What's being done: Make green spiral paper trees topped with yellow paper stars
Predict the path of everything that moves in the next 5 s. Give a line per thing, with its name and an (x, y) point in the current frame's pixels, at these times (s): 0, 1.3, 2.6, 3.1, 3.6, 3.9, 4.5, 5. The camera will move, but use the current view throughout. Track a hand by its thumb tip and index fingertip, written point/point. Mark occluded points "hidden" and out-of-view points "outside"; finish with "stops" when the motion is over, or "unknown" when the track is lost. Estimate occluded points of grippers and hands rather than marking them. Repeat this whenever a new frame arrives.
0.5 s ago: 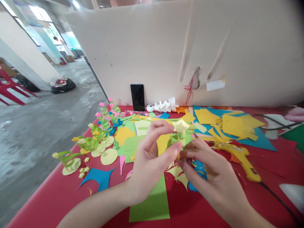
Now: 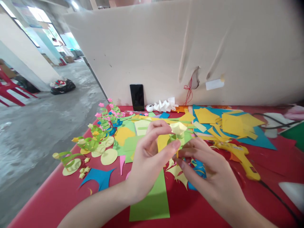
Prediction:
green spiral paper tree with yellow stem and star: (180, 138) (208, 120) (207, 124) (211, 128) (210, 130) (215, 137) (216, 136) (219, 142)
left hand: (179, 141)/(176, 132) (186, 141)/(188, 139) (198, 156)/(186, 148) (197, 154)/(186, 152) (200, 158)/(183, 154) (204, 164)/(188, 158) (204, 166)/(190, 160) (207, 170)/(190, 162)
right hand: (180, 157)/(177, 163) (205, 143)/(202, 142) (195, 149)/(194, 146) (199, 146)/(200, 144) (222, 136)/(215, 127) (213, 141)/(207, 125) (224, 139)/(224, 119) (241, 136)/(241, 132)

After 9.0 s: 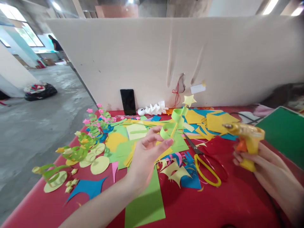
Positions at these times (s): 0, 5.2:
green spiral paper tree with yellow stem and star: (177, 120) (168, 116)
left hand: (172, 138)/(164, 147) (166, 134)/(159, 143)

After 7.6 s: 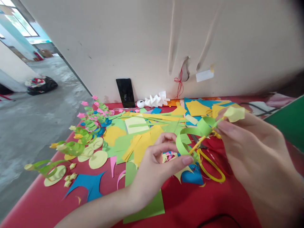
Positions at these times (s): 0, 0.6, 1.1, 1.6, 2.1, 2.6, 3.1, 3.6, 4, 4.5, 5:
green spiral paper tree with yellow stem and star: (203, 130) (201, 131) (194, 134) (193, 135) (193, 136) (193, 134) (202, 129) (198, 129) (186, 124) (197, 129) (189, 122)
left hand: (194, 158)/(191, 161) (191, 154)/(184, 150) (188, 151)/(178, 147) (186, 149)/(177, 147) (185, 149)/(179, 148) (173, 141)/(169, 132) (182, 148)/(178, 157) (186, 153)/(184, 170) (177, 147)/(182, 166) (184, 157)/(187, 185) (177, 154)/(186, 174)
right hand: (218, 123)/(219, 121) (213, 123)/(213, 123) (203, 131)/(206, 132) (202, 131)/(204, 133) (201, 131)/(205, 138) (205, 127)/(212, 136) (214, 120)/(222, 126) (213, 124)/(209, 123) (199, 139)/(211, 138) (193, 150)/(207, 153) (194, 157)/(192, 154)

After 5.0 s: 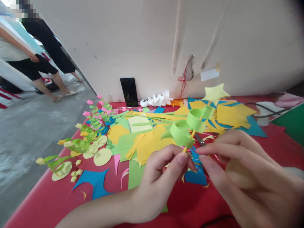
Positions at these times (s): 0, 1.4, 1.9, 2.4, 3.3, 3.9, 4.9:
green spiral paper tree with yellow stem and star: (195, 121) (196, 123) (209, 136) (207, 138) (209, 142) (231, 147) (234, 160)
left hand: (182, 153)/(191, 173) (188, 154)/(189, 174) (198, 160)/(194, 184) (195, 159)/(195, 182) (191, 155)/(194, 185) (184, 154)/(197, 190) (190, 159)/(199, 173)
right hand: (200, 156)/(198, 153) (212, 142)/(219, 138) (224, 133)/(228, 121) (223, 139)/(227, 134) (221, 142)/(229, 146) (238, 151)/(245, 150) (234, 126)/(224, 140)

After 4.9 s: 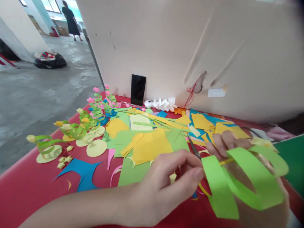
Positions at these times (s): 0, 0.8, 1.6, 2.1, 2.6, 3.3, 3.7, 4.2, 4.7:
green spiral paper tree with yellow stem and star: (245, 177) (242, 179) (241, 179) (222, 142) (218, 143) (206, 140) (216, 140) (205, 150) (199, 148)
left hand: (202, 168)/(206, 184) (205, 171)/(218, 185) (201, 171)/(215, 180) (194, 157)/(198, 179) (194, 155)/(198, 176) (193, 151)/(194, 171) outside (104, 157)/(110, 151) unknown
right hand: (249, 145)/(233, 157) (238, 148)/(234, 152) (243, 150)/(229, 152) (241, 148)/(239, 144) (240, 142)/(241, 136) (225, 136)/(228, 138) (234, 138)/(235, 139) (222, 148)/(223, 147) (211, 149)/(214, 146)

